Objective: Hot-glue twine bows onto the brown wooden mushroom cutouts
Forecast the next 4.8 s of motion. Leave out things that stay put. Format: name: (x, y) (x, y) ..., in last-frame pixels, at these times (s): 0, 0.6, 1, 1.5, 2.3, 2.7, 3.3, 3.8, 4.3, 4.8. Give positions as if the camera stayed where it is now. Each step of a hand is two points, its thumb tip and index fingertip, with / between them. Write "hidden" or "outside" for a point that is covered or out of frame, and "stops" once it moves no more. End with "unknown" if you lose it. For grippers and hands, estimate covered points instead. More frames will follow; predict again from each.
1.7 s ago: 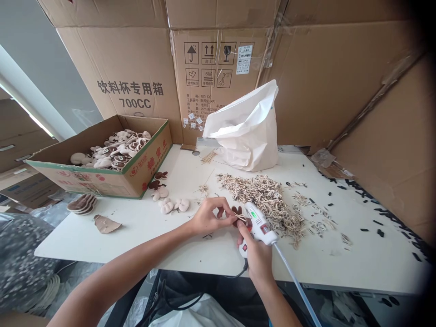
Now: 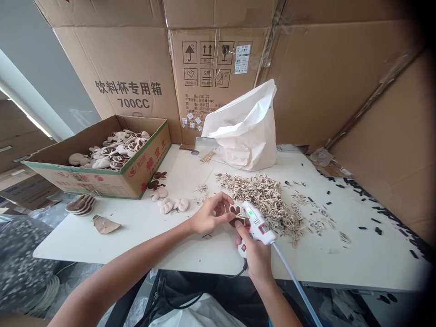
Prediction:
white hot glue gun: (257, 223) (255, 224) (254, 224) (255, 225) (254, 225) (254, 225) (251, 228) stops
brown wooden cutout with pale outline: (236, 215) (235, 216) (235, 217) (234, 215) (232, 213) (220, 195) (221, 197) stops
left hand: (235, 215)/(233, 205) (236, 219)/(234, 219) (236, 221)/(234, 218) (236, 218)/(233, 216) (235, 211)/(231, 214) (220, 192)/(218, 198) (222, 193)/(220, 197) (225, 194)/(221, 199) stops
right hand: (238, 219)/(238, 221) (236, 221)/(238, 223) (235, 220)/(237, 224) (236, 221)/(236, 222) (238, 220)/(237, 225) (239, 219)/(236, 226) (237, 222)/(233, 236) (235, 223)/(233, 241) (236, 223)/(235, 243) (235, 224)/(236, 243)

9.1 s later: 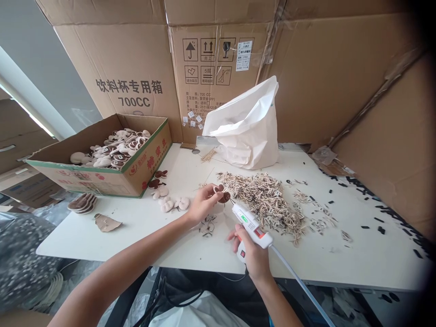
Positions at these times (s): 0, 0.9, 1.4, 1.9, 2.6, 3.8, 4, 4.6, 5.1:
white hot glue gun: (251, 226) (261, 224) stops
brown wooden cutout with pale outline: (222, 194) (228, 206) (234, 218) (235, 221) stops
left hand: (225, 190)/(220, 196) (231, 203)/(226, 207) (237, 218)/(235, 217) (237, 219)/(235, 216) (238, 218)/(237, 215) (224, 204)/(227, 197) (228, 208)/(231, 201) (230, 203)/(231, 192) (234, 199)/(233, 187)
right hand: (236, 223)/(234, 236) (247, 219)/(242, 226) (244, 217)/(243, 222) (244, 216)/(242, 221) (239, 218)/(240, 220) (241, 216)/(245, 222) stops

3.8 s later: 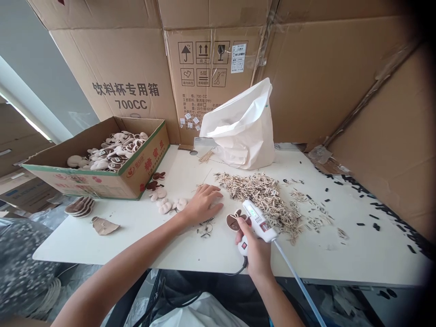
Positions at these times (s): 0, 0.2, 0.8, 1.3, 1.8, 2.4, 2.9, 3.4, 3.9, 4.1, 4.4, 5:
left hand: (221, 204)/(224, 198) (225, 208)/(228, 201) (227, 203)/(228, 193) (232, 199)/(230, 188) (222, 194)/(221, 195) (223, 191)/(225, 189) (224, 192)/(219, 200) (218, 186)/(220, 195) (221, 188)/(219, 198) (225, 195)/(223, 198) (224, 196)/(229, 193) (219, 196)/(231, 194)

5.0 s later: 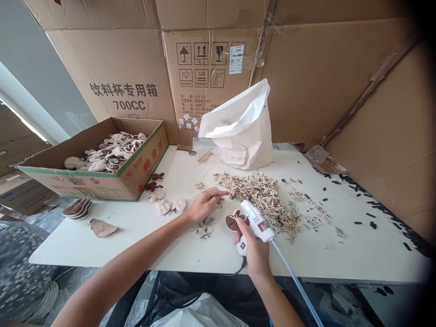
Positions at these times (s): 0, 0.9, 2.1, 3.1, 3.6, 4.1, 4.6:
small pale decorative piece: hidden (226, 202) (233, 224) (234, 222) (236, 222) (235, 217) (236, 217)
left hand: (218, 196)/(230, 194) (228, 204)/(223, 202) (229, 228)/(229, 225) (229, 205)/(222, 211) (236, 229)/(231, 229) (235, 223)/(232, 222) (233, 218)/(231, 219)

